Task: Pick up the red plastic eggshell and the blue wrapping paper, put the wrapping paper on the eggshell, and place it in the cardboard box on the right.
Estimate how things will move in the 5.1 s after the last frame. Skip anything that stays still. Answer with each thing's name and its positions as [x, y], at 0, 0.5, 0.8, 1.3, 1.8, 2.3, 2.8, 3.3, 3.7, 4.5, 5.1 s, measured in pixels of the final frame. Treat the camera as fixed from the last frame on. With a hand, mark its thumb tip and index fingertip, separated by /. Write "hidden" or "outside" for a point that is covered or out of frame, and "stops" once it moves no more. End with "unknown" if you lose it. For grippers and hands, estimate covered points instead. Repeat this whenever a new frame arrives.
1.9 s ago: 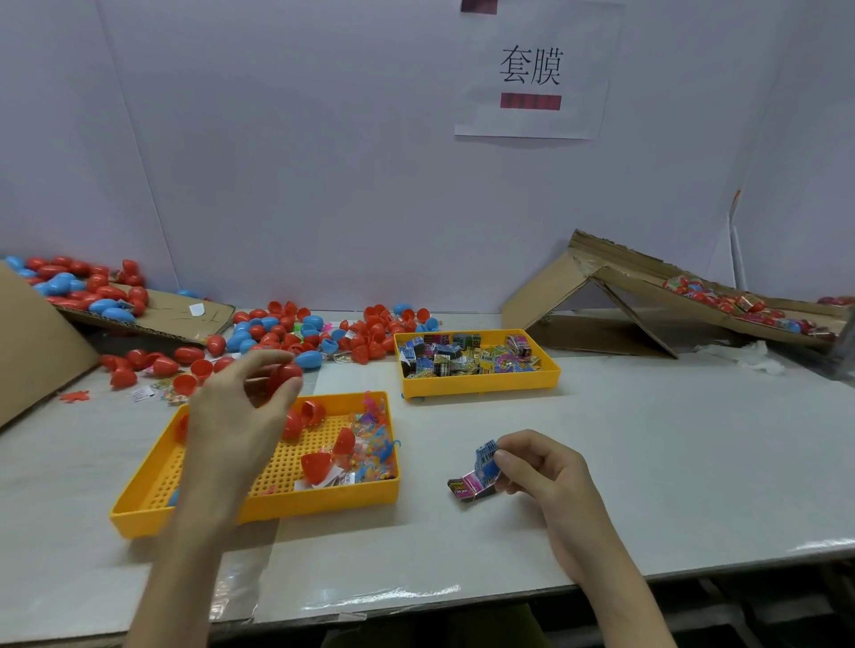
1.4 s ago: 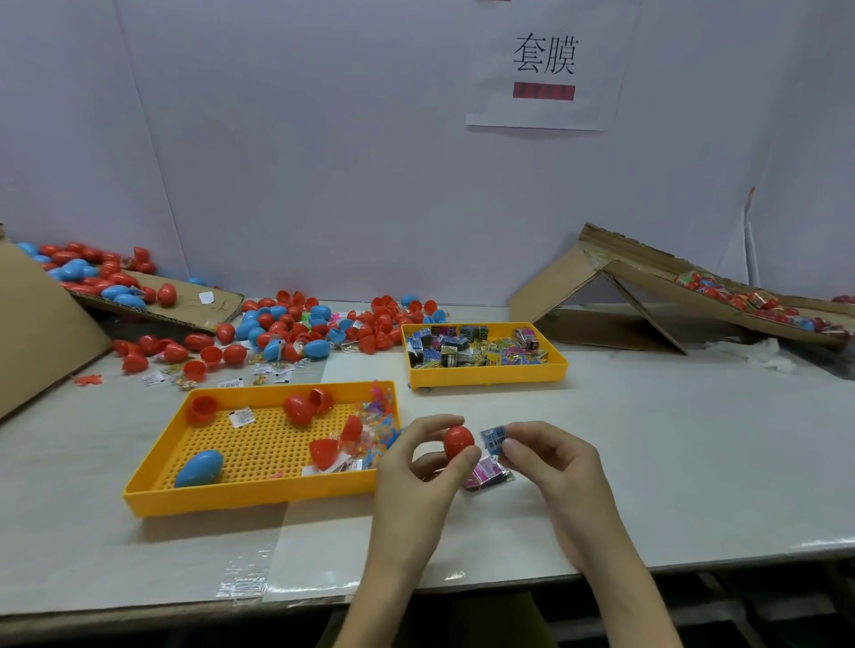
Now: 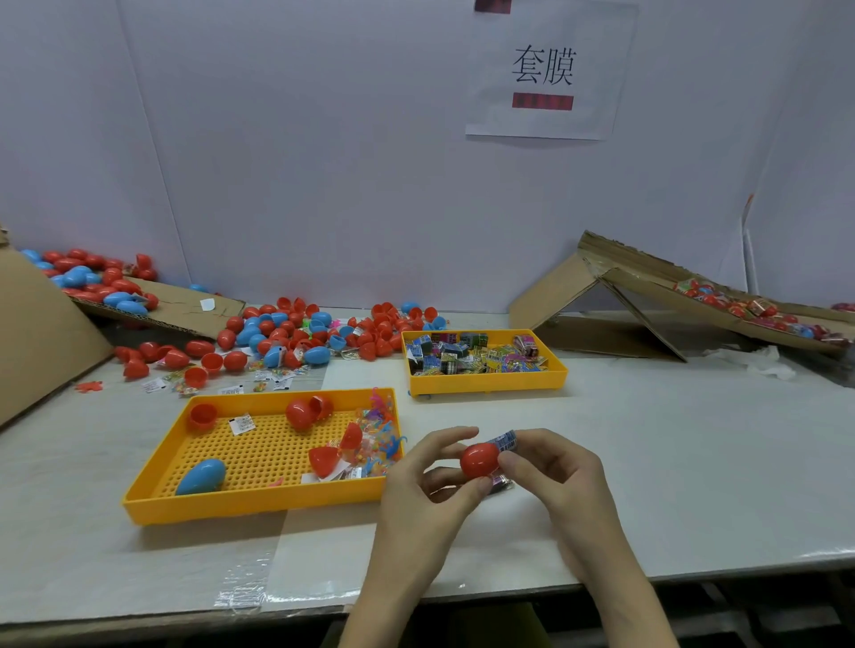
blue wrapper sleeve: [502, 442] [499, 453] [495, 457] [492, 457] [492, 459] [492, 462] [493, 462] [493, 464] [491, 465] [486, 465] [484, 468]
left hand: [495, 480]/[483, 435] [489, 461]/[490, 444] [487, 461]/[491, 446] [483, 453]/[488, 445] [484, 456]/[487, 435] [492, 465]/[490, 444] [471, 450]/[487, 442] [472, 447]/[487, 440] [471, 450]/[483, 440] [476, 458]/[471, 452] [470, 462]/[467, 459]
right hand: [501, 457]/[494, 436] [511, 448]/[497, 449] [496, 462]/[501, 453] [494, 461]/[496, 453] [494, 457]/[497, 448] [498, 461]/[492, 460] [507, 459]/[497, 454] [507, 461]/[495, 456] [501, 462]/[492, 459] [492, 471]/[487, 463] [483, 482]/[496, 444]

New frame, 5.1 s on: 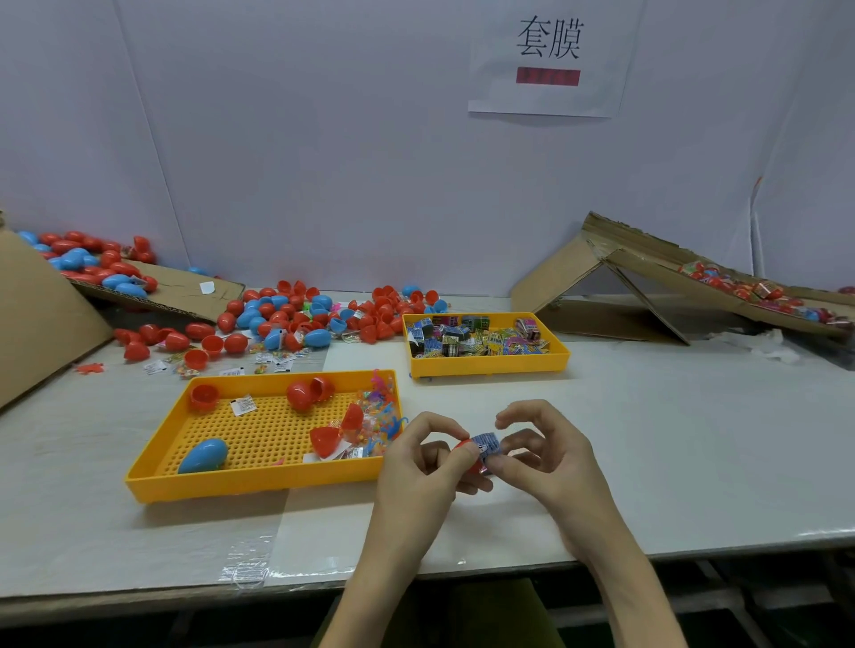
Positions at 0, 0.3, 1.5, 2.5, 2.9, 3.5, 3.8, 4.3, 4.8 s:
red plastic egg: [472, 452] [458, 448] [462, 430] [471, 430] [473, 434] [477, 438] stops
blue wrapper sleeve: [485, 448] [470, 434] [461, 414] [467, 415] [471, 419] [473, 421] [473, 417] [478, 422] [474, 426]
left hand: [471, 442]/[468, 439] [456, 435]/[457, 434] [456, 423]/[497, 418] [466, 434]/[503, 422] [460, 428]/[502, 425] [473, 425]/[507, 425] [469, 423]/[509, 429] [470, 428]/[513, 429] [461, 425]/[495, 422]
right hand: [484, 461]/[497, 424] [479, 455]/[490, 401] [464, 448]/[473, 416] [471, 449]/[488, 408] [472, 452]/[487, 420] [470, 456]/[485, 421] [469, 450]/[490, 411] [475, 460]/[493, 422] [471, 456]/[485, 419]

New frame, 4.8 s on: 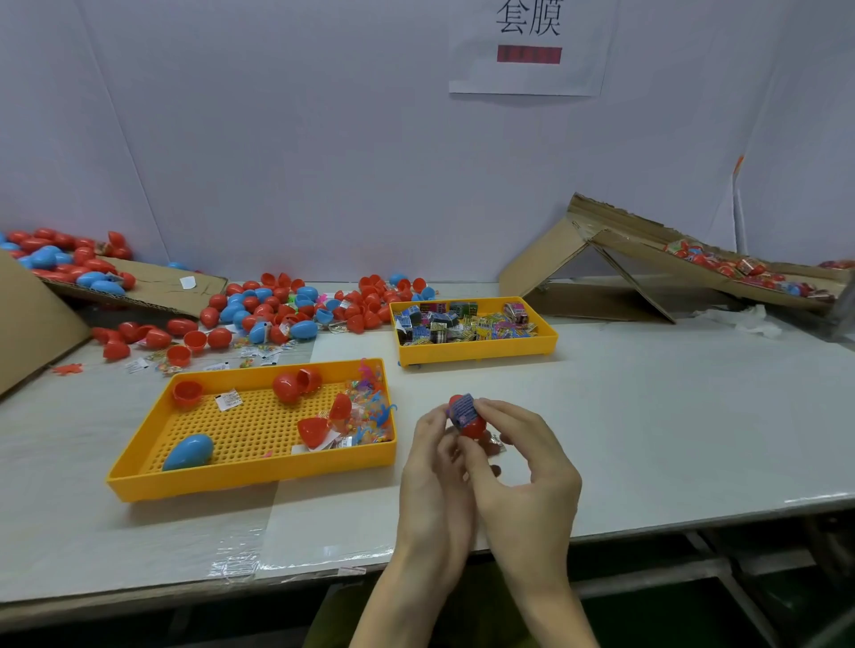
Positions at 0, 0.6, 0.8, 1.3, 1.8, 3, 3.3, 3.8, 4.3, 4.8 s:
red plastic egg: [469, 421] [460, 421] [455, 423] [462, 423] [462, 426] [481, 426] [483, 421] [487, 421] [470, 416] [471, 415]
blue wrapper sleeve: [462, 410] [457, 410] [455, 411] [462, 411] [462, 417] [478, 417] [484, 417] [491, 417] [473, 410] [474, 407]
left hand: [449, 410]/[484, 406] [447, 418]/[469, 398] [442, 417]/[473, 402] [451, 416]/[474, 400] [489, 432]/[476, 399] [504, 438]/[479, 400] [495, 427]/[498, 391] [495, 426]/[505, 403] [469, 419]/[494, 406] [462, 417]/[503, 409]
right hand: [460, 440]/[473, 402] [460, 439]/[467, 406] [472, 428]/[476, 403] [480, 428]/[476, 418] [479, 422]/[478, 420] [499, 426]/[498, 417] [515, 411]/[498, 396] [514, 412]/[493, 407] [494, 424]/[486, 401] [483, 424]/[484, 393]

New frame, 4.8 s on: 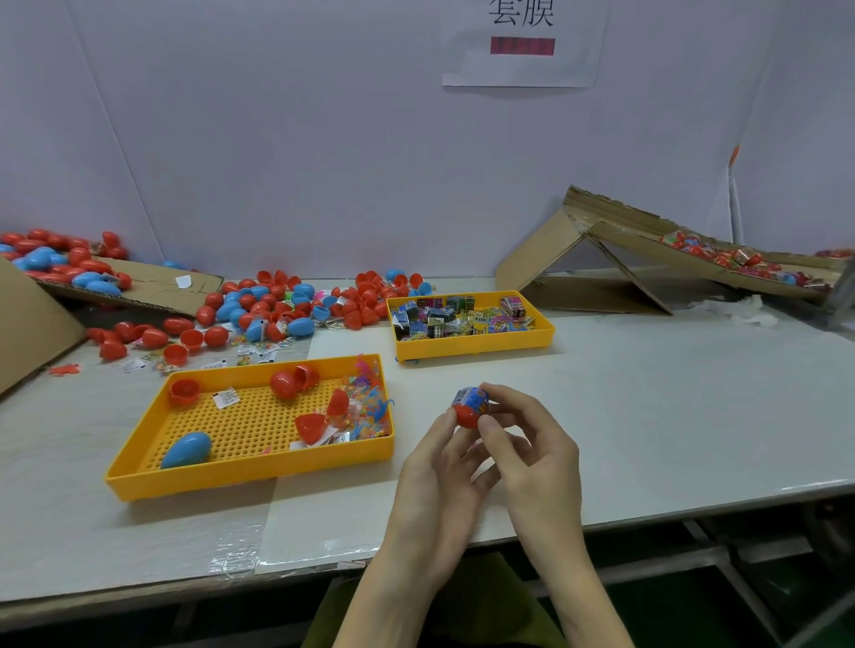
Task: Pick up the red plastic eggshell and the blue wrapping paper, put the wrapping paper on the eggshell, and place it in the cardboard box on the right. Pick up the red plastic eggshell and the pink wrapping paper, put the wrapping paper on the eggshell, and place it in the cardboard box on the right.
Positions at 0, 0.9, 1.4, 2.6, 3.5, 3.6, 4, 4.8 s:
red plastic egg: [468, 409] [474, 412] [540, 397] hidden hidden hidden hidden hidden
blue wrapper sleeve: [470, 401] [478, 401] [548, 398] hidden hidden hidden hidden hidden
pink wrapper sleeve: hidden hidden [474, 437] [472, 447] [483, 444] [506, 422] [483, 437] [473, 425]
left hand: [459, 411]/[499, 402] [465, 403]/[469, 388] [486, 436]/[478, 383] [468, 453]/[474, 408] [471, 455]/[476, 419] [470, 455]/[476, 418] [475, 407]/[485, 417] [466, 422]/[469, 432]
right hand: [479, 417]/[480, 387] [491, 407]/[478, 385] [539, 406]/[554, 388] [460, 428]/[470, 420] [490, 420]/[484, 408] [520, 404]/[509, 392] [482, 417]/[489, 391] [477, 422]/[482, 427]

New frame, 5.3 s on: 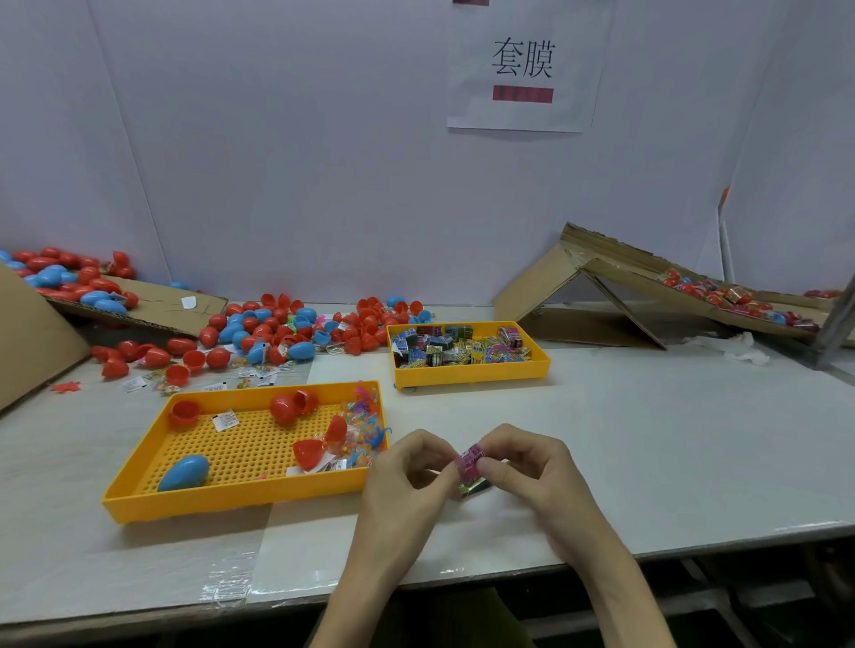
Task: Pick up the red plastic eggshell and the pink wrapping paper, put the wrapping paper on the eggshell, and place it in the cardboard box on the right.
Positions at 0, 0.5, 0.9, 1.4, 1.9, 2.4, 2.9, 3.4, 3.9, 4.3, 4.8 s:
pink wrapper sleeve: [470, 464] [465, 465] [472, 467] [469, 478] [476, 478] [477, 471] [488, 444] [488, 448] [472, 446] [480, 451] [480, 450]
red plastic egg: [283, 410] [283, 410] [283, 410] [283, 410] [283, 410] [283, 407] [448, 445] [456, 460] [456, 464] [450, 458] [448, 457]
left hand: [470, 457]/[462, 463] [460, 458]/[458, 452] [465, 460]/[466, 460] [459, 466]/[460, 458] [276, 395]/[284, 367] [307, 409]/[302, 391] [456, 461]/[451, 418] [462, 465]/[450, 445] [462, 461]/[455, 445] [454, 455]/[447, 444] [456, 453]/[447, 442]
right hand: [476, 462]/[466, 460] [469, 456]/[469, 461] [484, 462]/[479, 466] [469, 458]/[458, 473] [475, 458]/[468, 471] [471, 452]/[471, 466] [498, 436]/[485, 438] [504, 441]/[484, 442] [484, 453]/[469, 446] [491, 452]/[476, 442] [489, 450]/[478, 444]

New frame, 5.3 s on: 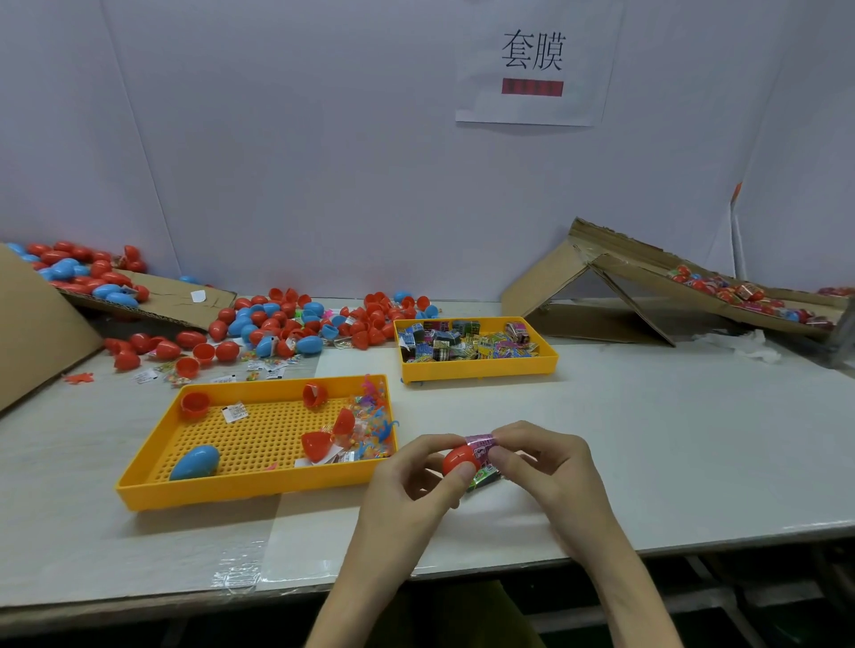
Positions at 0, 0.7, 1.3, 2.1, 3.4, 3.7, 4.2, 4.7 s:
pink wrapper sleeve: [481, 448] [476, 458] [476, 465] [482, 460] [461, 446] stops
left hand: [477, 464]/[476, 441] [485, 471]/[468, 443] [484, 487]/[465, 454] [480, 464]/[481, 453] [469, 459]/[443, 459] [468, 454]/[454, 454] [460, 447]/[468, 443] [461, 451]/[468, 447]
right hand: [489, 452]/[477, 448] [478, 459]/[475, 450] [481, 460]/[477, 456] [483, 459]/[483, 450] [465, 475]/[467, 450] [469, 475]/[467, 447] [467, 475]/[466, 435] [470, 479]/[467, 440]

